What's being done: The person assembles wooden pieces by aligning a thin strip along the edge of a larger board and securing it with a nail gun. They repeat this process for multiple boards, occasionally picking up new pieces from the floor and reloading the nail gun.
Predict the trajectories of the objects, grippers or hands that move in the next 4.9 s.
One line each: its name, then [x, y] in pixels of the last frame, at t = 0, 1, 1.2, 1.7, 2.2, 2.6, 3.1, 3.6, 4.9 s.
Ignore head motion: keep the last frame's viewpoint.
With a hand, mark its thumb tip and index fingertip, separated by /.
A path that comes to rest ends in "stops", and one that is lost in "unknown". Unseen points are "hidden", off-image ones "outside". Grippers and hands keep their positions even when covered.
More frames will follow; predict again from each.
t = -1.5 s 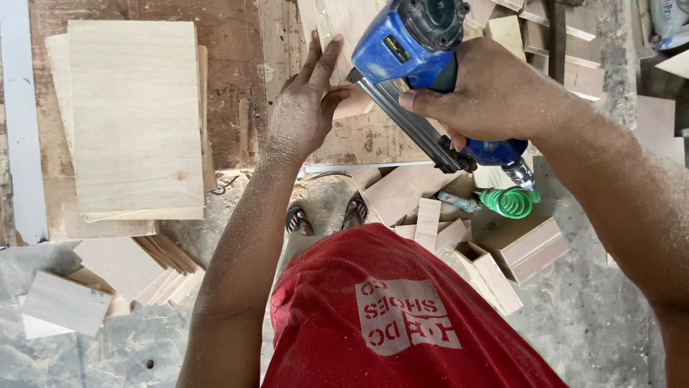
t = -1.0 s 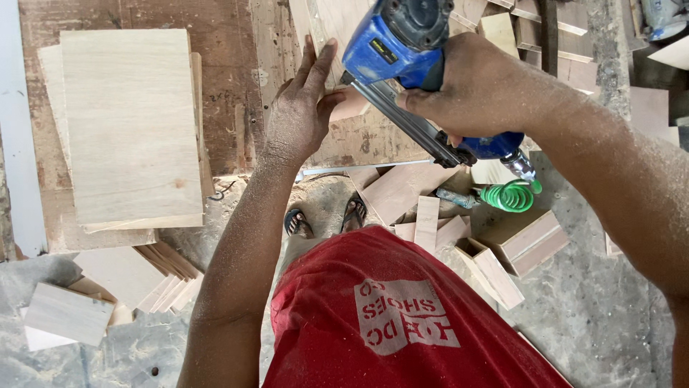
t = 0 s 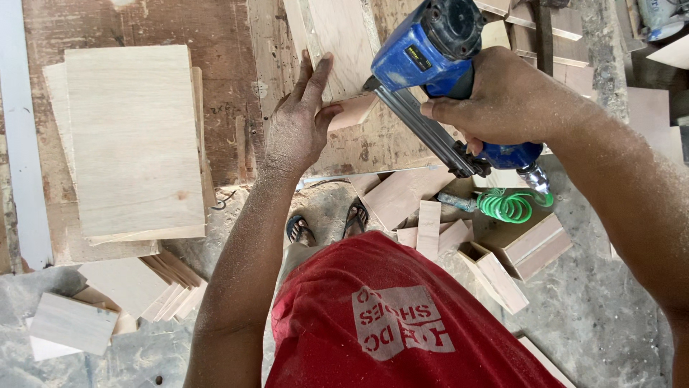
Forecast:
blue pneumatic nail gun: [447, 86] [563, 115] [605, 145] [620, 150] [532, 139] [453, 125] [429, 119] [415, 120] [407, 116]
plywood box assembly: [332, 45] [368, 9] [388, 7] [402, 39] [387, 61] stops
left hand: [338, 109]/[327, 65] [413, 95]/[406, 59] [461, 96]/[448, 82] [430, 130]/[440, 86] [351, 120]/[351, 94] [350, 122]/[352, 96] [353, 121]/[351, 96] [338, 118]/[349, 96] [345, 121]/[349, 97]
right hand: [430, 112]/[463, 149] [539, 131]/[536, 132] [576, 150]/[574, 149] [593, 148]/[589, 146] [508, 145]/[511, 150] [433, 147]/[440, 156] [412, 137]/[429, 163] [397, 136]/[411, 150] [393, 136]/[411, 151]

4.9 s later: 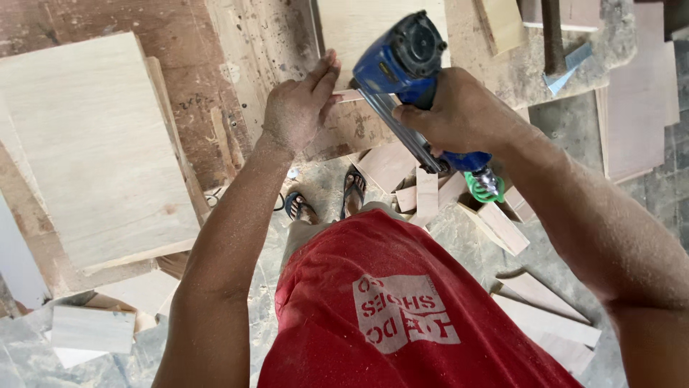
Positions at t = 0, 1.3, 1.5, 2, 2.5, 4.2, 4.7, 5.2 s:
blue pneumatic nail gun: [412, 88] [462, 84] [501, 67] [505, 75] [504, 76] [556, 251] [529, 170] [447, 55]
right hand: [398, 114]/[421, 129] [455, 110]/[461, 125] [485, 95]/[491, 116] [493, 104]/[503, 123] [497, 102]/[504, 120] [558, 252]/[544, 260] [517, 194]/[530, 187] [432, 83]/[434, 62]

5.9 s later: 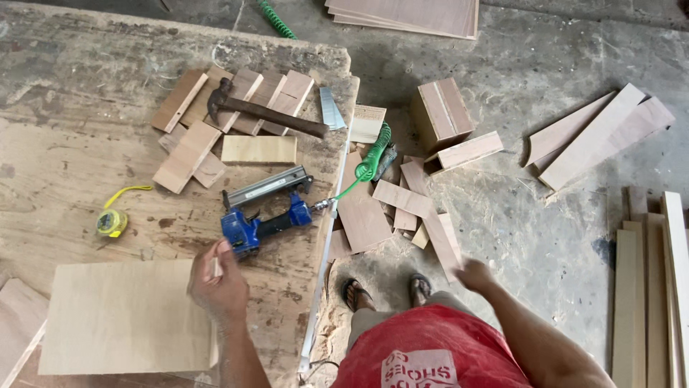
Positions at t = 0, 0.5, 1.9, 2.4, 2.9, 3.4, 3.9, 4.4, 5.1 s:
blue pneumatic nail gun: [264, 212] [264, 212] [264, 212] [264, 212] [264, 212] [264, 212] [264, 212] [264, 212] [283, 198]
plywood box assembly: [131, 318] [131, 318] [131, 318] [131, 318] [131, 318] [144, 305] [174, 333] [190, 339] [189, 344]
left hand: [224, 249]/[221, 246] outside [483, 241]/[485, 241] [571, 372]/[576, 367] [381, 368]/[376, 366] [191, 370]/[197, 368] outside outside [290, 347]/[261, 363]
right hand: [449, 270]/[461, 284] [542, 352]/[539, 357] [626, 155]/[626, 173] [575, 193]/[574, 198] [529, 192]/[530, 193] [455, 230]/[459, 232] [371, 275]/[367, 262] [303, 253]/[287, 248] [305, 222]/[304, 218]

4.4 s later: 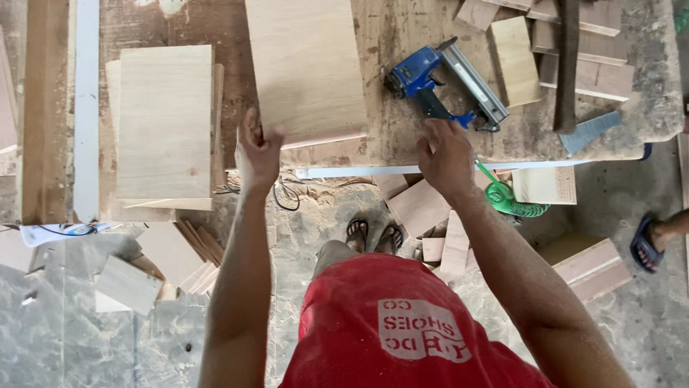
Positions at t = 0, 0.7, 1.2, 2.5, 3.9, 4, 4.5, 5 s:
blue pneumatic nail gun: [441, 88] [492, 102] [577, 171] outside [632, 200] [625, 189] [588, 177] [589, 180]
silver strip of nails: hidden hidden hidden [626, 132] [517, 170] [520, 174] hidden hidden
left hand: [283, 134]/[251, 115] [335, 155]/[318, 130] [461, 225]/[455, 187] [607, 138]/[594, 139] [524, 202]/[505, 184] [513, 185]/[506, 185] [514, 160]/[504, 169] [520, 168]/[516, 170]
right hand: [425, 144]/[427, 125] [483, 131]/[485, 129] [571, 196]/[560, 191] outside [633, 245]/[630, 218] [620, 239]/[614, 208] [590, 227]/[583, 196] [589, 225]/[583, 194]

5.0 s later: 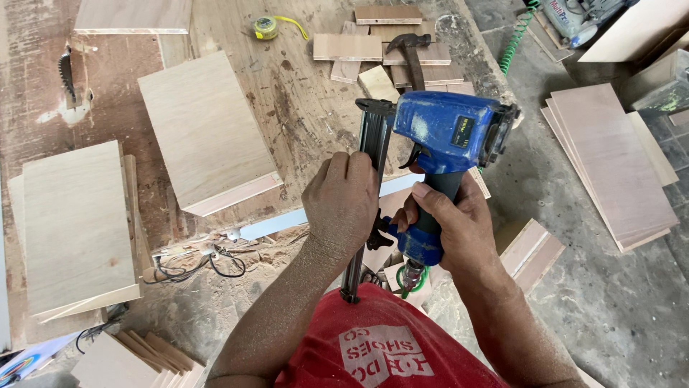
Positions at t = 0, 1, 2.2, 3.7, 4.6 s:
blue pneumatic nail gun: [427, 164] [477, 140] [380, 149] [210, 193] [192, 192]
left hand: [368, 167]/[364, 169] [281, 239]/[315, 241] [226, 208]/[184, 192] [196, 210]/[180, 194] [204, 211]/[187, 181]
right hand: [417, 193]/[412, 172] [489, 144]/[468, 139] [389, 166]/[385, 169] [208, 211]/[231, 230] [188, 209]/[210, 223]

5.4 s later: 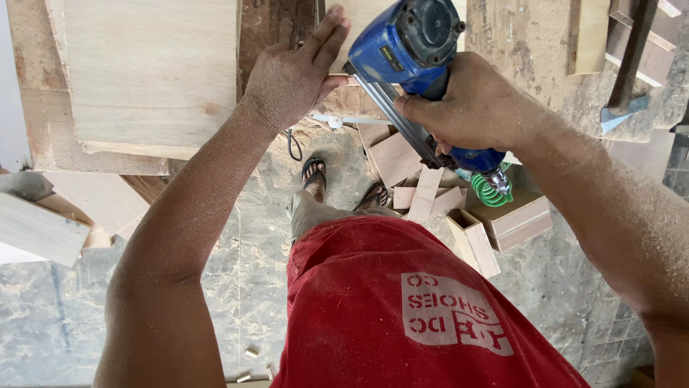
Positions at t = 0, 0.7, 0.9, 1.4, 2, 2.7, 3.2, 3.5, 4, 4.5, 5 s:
blue pneumatic nail gun: [418, 75] [455, 80] [465, 78] [471, 80] [524, 83] [517, 85] [566, 101] [540, 59] [533, 57] [533, 57] hidden
plywood box assembly: [361, 19] [361, 19] [361, 19] [361, 19] [361, 19] [361, 19] [361, 19] [361, 19] outside outside [552, 99]
left hand: [351, 81]/[346, 27] [348, 81]/[345, 22] [347, 81]/[345, 23] [348, 80]/[345, 23] [349, 79]/[347, 22] [350, 80]/[348, 23] [363, 80]/[348, 27] [364, 83]/[343, 27] [344, 89]/[327, 65] [333, 68]/[312, 82] [483, 224]/[505, 226]
right hand: [403, 107]/[423, 128] [438, 113]/[462, 140] [450, 112]/[470, 137] [461, 114]/[485, 141] [507, 114]/[516, 127] [507, 114]/[523, 132] [547, 129]/[569, 113] [504, 91]/[528, 72] [461, 75]/[450, 62] [449, 127]/[437, 119] [613, 253]/[582, 203]

